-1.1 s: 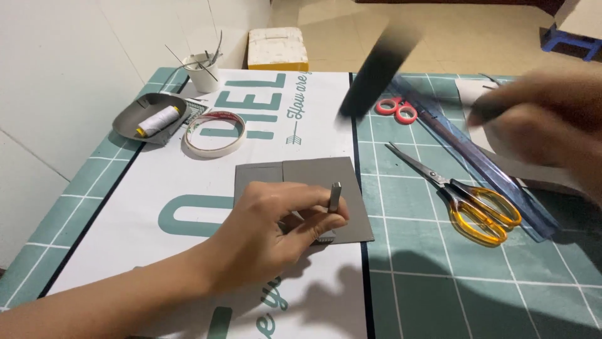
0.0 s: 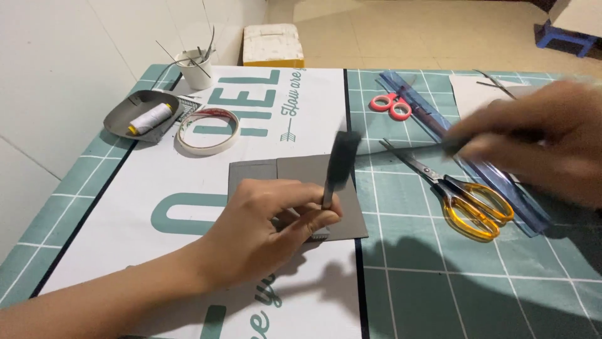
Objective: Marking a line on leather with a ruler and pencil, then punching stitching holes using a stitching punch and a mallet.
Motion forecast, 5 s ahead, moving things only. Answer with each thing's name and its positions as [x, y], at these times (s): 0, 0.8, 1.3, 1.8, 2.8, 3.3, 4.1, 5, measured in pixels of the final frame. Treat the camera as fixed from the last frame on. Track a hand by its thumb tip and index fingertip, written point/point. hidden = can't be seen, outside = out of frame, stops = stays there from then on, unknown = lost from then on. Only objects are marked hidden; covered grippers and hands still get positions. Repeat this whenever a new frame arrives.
black hammer: [400, 153] [401, 154] [382, 74] [330, 164] [324, 196] [314, 192] [336, 151] [449, 108]
metal stitching punch: [325, 209] [329, 208] [328, 208] [308, 208] [315, 205] [321, 215] [326, 219] [324, 220]
gray leather piece: [295, 196] [295, 196] [295, 196] [293, 197] [291, 198] [290, 200] [286, 204] [286, 204]
left hand: [333, 213]/[332, 221] [338, 211]/[330, 226] [338, 222]/[336, 222] [319, 219]/[311, 228] [323, 213]/[323, 219] [328, 226]/[326, 229] [331, 229]/[324, 240] [328, 233]/[326, 239]
right hand: [463, 146]/[443, 155] [456, 156]/[437, 171] [420, 120]/[413, 145] [355, 181]/[346, 175] [336, 209]/[324, 173] [341, 204]/[344, 200] [371, 166]/[378, 164] [505, 142]/[466, 148]

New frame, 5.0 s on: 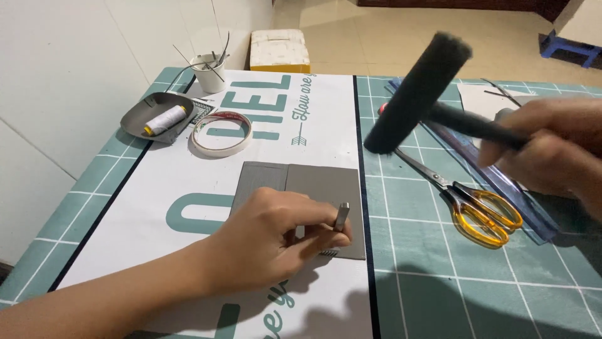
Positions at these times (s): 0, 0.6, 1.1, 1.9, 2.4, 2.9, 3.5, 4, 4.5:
black hammer: [461, 121] [414, 178] [414, 168] [477, 123] [451, 137] [450, 128] [343, 191] [345, 198] [344, 198]
metal stitching punch: [339, 226] [341, 226] [342, 227] [344, 229] [348, 232] [356, 235] [333, 229] [334, 214] [340, 219]
left hand: [343, 239]/[341, 245] [346, 233]/[339, 247] [349, 236]/[337, 245] [351, 246]/[348, 247] [353, 250]/[341, 250] [352, 255]/[353, 235] [342, 244]/[341, 243] [344, 224]/[349, 224] [351, 232]/[354, 233]
right hand: [517, 155]/[477, 160] [464, 181]/[441, 200] [476, 170]/[447, 189] [539, 147]/[495, 166] [526, 140]/[501, 178] [509, 142]/[493, 152] [359, 206]/[375, 201] [357, 214]/[374, 208] [355, 214]/[373, 208]

